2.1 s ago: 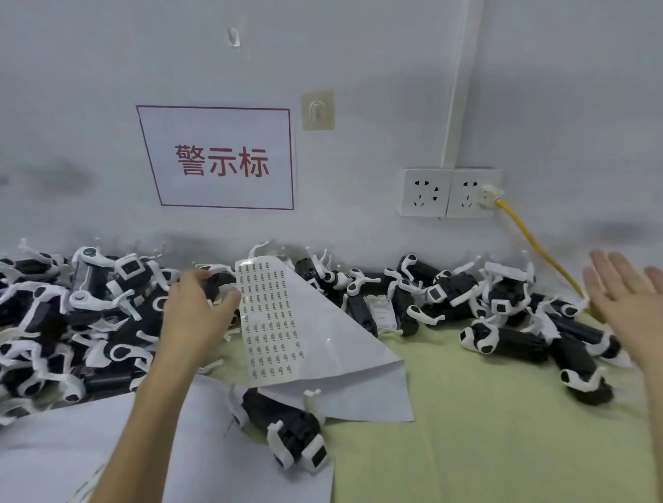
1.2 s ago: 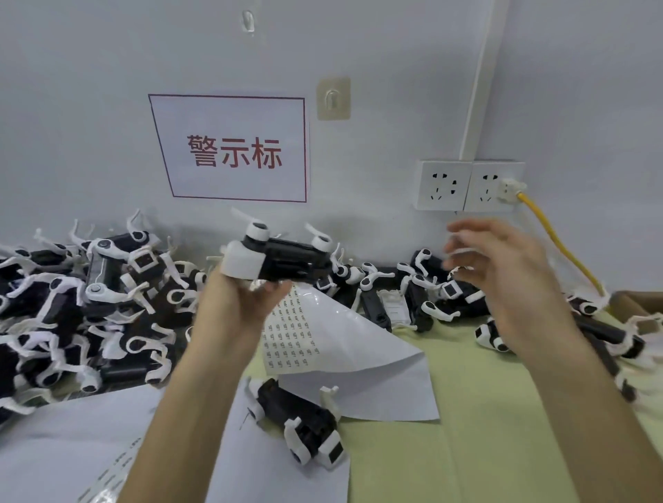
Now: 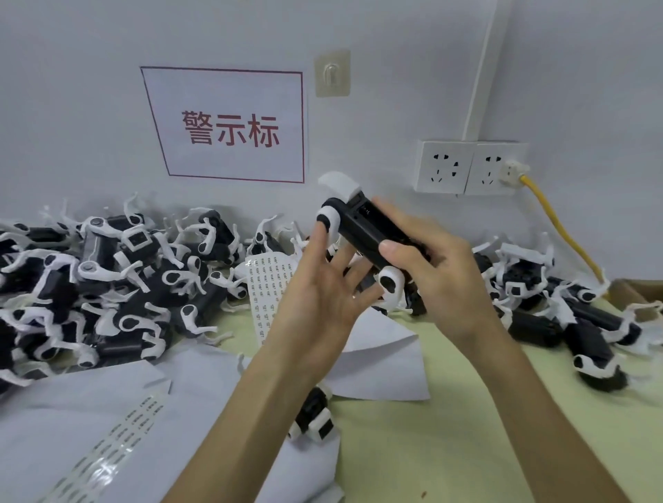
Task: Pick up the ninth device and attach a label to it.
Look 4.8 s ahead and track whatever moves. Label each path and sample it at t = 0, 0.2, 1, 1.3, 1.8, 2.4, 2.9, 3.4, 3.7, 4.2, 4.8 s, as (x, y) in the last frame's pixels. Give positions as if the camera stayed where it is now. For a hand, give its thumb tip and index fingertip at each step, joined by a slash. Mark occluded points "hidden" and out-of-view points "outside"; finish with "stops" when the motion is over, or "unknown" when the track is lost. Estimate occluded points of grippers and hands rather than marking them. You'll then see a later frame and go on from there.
black and white robot dog toy: (368, 230) (366, 232) (311, 236) (334, 237) (254, 234) (230, 249) (261, 231) (280, 224) (302, 228) (309, 238) (313, 240)
white sheet of sticker labels: (357, 337) (357, 337) (357, 337) (357, 337) (357, 337) (360, 284) (317, 224) (335, 261) (347, 275) (356, 298) (360, 312)
left hand: (324, 218)/(367, 211) (323, 216)/(359, 201) (272, 218)/(311, 207) (328, 234)/(333, 222) (250, 215)/(260, 217) (201, 213)/(244, 239) (258, 207)/(308, 224) (322, 247)/(314, 226) (338, 252)/(341, 239) (346, 249)/(343, 241) (350, 270)/(343, 250)
right hand: (386, 243)/(376, 199) (380, 228)/(381, 198) (341, 283)/(334, 224) (343, 273)/(335, 234) (344, 331)/(322, 266) (423, 258)/(401, 253) (360, 299)/(318, 299) (337, 264)/(329, 252) (340, 253)/(337, 224) (342, 251)/(346, 234) (356, 247)/(350, 248)

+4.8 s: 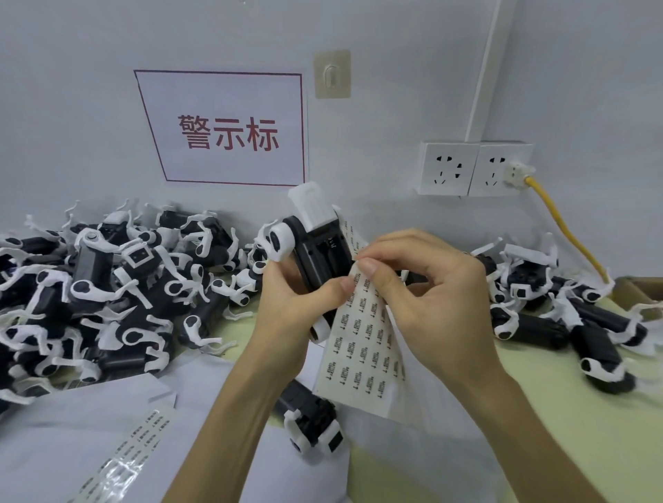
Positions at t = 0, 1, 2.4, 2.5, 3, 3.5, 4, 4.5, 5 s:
black and white robot dog toy: (321, 256) (329, 252) (297, 250) (271, 254) (335, 275) (345, 276) (343, 257) (340, 254) (296, 233)
white sheet of sticker labels: (375, 337) (378, 337) (376, 323) (363, 332) (383, 363) stops
left hand: (359, 286)/(353, 266) (365, 296)/(348, 261) (344, 270)/(322, 262) (315, 255)/(292, 245) (333, 300)/(335, 304) (334, 291)/(347, 297) (374, 276)/(376, 248) (375, 271)/(366, 239) (286, 212)/(303, 212)
right hand: (365, 261)/(358, 262) (386, 253)/(375, 255) (403, 245)/(403, 249) (398, 246)/(400, 243) (400, 258)/(415, 250) (402, 267)/(423, 256) (410, 231)/(400, 254) (393, 255)/(381, 257) (384, 251)/(394, 210)

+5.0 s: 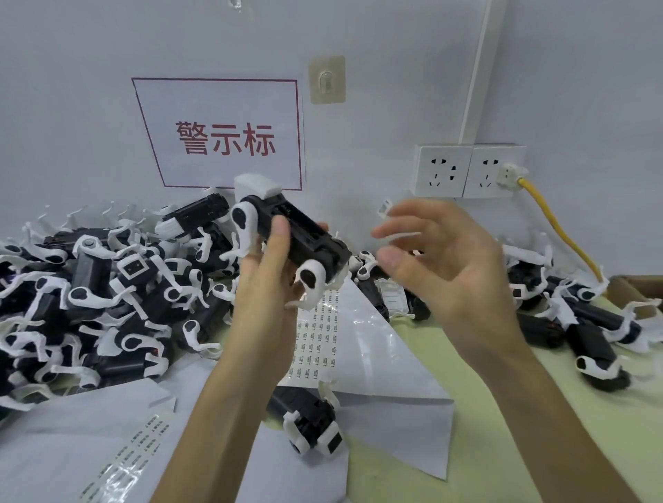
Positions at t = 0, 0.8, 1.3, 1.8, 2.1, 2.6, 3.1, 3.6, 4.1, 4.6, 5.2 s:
black and white robot dog toy: (293, 236) (373, 236) (348, 254) (360, 254) (364, 255) (364, 256) (363, 255) (373, 258) (392, 269) (384, 269) (371, 272)
left hand: (283, 216)/(300, 216) (354, 252)/(298, 217) (364, 266)/(366, 260) (374, 269)/(367, 246) (382, 272)/(367, 244) (383, 273)/(366, 243) (382, 271)/(364, 239) (389, 276)/(381, 247) (399, 288)/(403, 255) (390, 278)/(399, 266) (384, 267)/(393, 270)
right hand: (378, 253)/(388, 213) (413, 245)/(461, 176) (448, 204)/(452, 192) (381, 247)/(379, 254) (386, 245)/(384, 252) (385, 246)/(384, 255) (387, 245)/(387, 258) (390, 250)/(398, 262) (398, 256)/(402, 268) (406, 255)/(414, 283) (381, 263)/(391, 284)

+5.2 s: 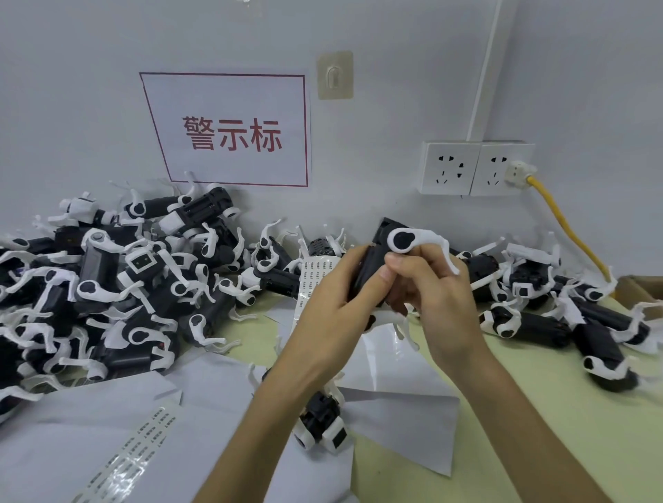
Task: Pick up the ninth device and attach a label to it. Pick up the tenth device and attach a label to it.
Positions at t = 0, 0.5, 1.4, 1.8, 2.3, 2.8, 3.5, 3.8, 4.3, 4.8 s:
black and white robot dog toy: (378, 268) (361, 279) (530, 219) hidden hidden hidden hidden hidden hidden hidden
black and white robot dog toy: hidden hidden (380, 287) (380, 287) (380, 287) (387, 284) (392, 270) (533, 255) (541, 295) (541, 295)
black and white robot dog toy: hidden hidden hidden hidden (286, 279) (286, 279) (286, 279) (283, 285) (289, 287) (310, 240)
left hand: (392, 262)/(400, 266) (368, 251)/(379, 285) (305, 253)/(313, 254) (282, 266)/(278, 258) (346, 311)/(338, 298) (338, 315)/(334, 312) (361, 293)/(360, 271) (286, 275)/(282, 256) (296, 283)/(296, 275) (286, 229)/(295, 230)
right hand: (388, 259)/(399, 280) (395, 295)/(397, 305) (561, 234)/(544, 242) outside (378, 281)/(377, 274) (377, 277)/(386, 275) (405, 255)/(398, 259) (525, 249)/(537, 244) (505, 241)/(498, 237) (350, 283)/(356, 247)

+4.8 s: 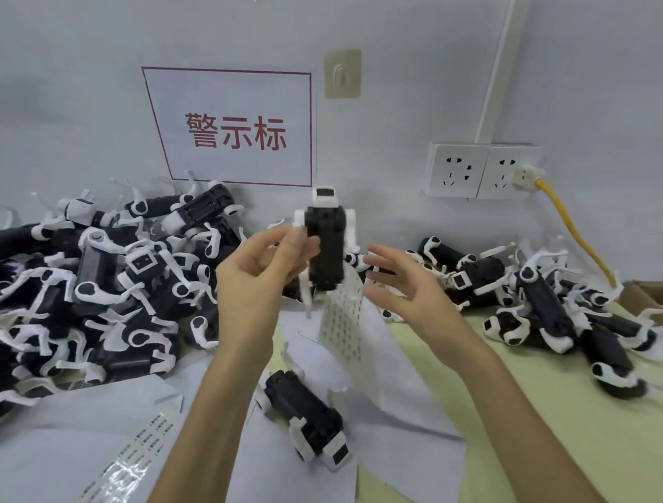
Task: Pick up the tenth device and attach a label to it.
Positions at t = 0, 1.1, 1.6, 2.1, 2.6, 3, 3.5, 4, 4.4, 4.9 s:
white sheet of sticker labels: (373, 353) (373, 353) (373, 353) (373, 353) (373, 353) (373, 353) (373, 353) (373, 353) (364, 355) (397, 303)
black and white robot dog toy: (325, 244) (333, 248) (361, 263) (394, 297) (374, 273) (361, 243) (421, 212) (346, 282) (276, 286) (297, 288)
left hand: (295, 231)/(303, 232) (264, 221)/(339, 224) (327, 260)/(367, 245) (376, 288)/(391, 293) (344, 242)/(386, 247) (331, 224)/(364, 230) (315, 239)/(323, 248) (366, 309)/(353, 268) (307, 288)/(301, 294) (321, 292)/(329, 283)
right hand: (359, 287)/(364, 250) (347, 278)/(340, 235) (363, 264)/(358, 254) (374, 262)/(407, 282) (371, 275)/(372, 262) (354, 287)/(356, 241) (416, 245)/(424, 210) (403, 249)/(381, 238) (380, 342)/(384, 317) (416, 288)/(414, 252)

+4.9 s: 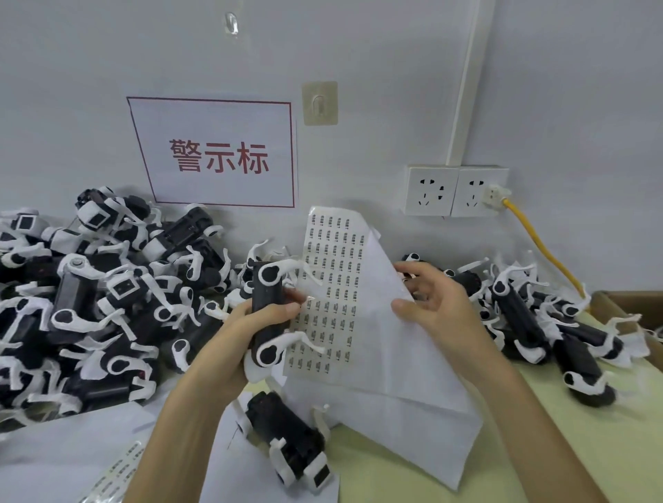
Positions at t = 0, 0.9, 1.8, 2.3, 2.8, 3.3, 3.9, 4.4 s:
white sheet of sticker labels: (371, 322) (370, 296) (362, 336) (368, 326) (365, 379) stops
black and white robot dog toy: (269, 311) (293, 303) (300, 308) (285, 301) (306, 306) (309, 306) (320, 308) (334, 297)
left hand: (298, 313)/(307, 303) (325, 297)/(340, 268) (341, 315)/(345, 292) (323, 302)/(320, 297) (347, 324)/(324, 315) (355, 311)/(342, 296) (367, 308)/(360, 294) (378, 309)/(362, 298)
right hand: (393, 305)/(389, 270) (347, 291)/(359, 271) (356, 288)/(356, 285) (383, 273)/(382, 267) (374, 290)/(368, 249) (378, 263)/(386, 256) (383, 264)/(385, 266) (375, 268)/(377, 276)

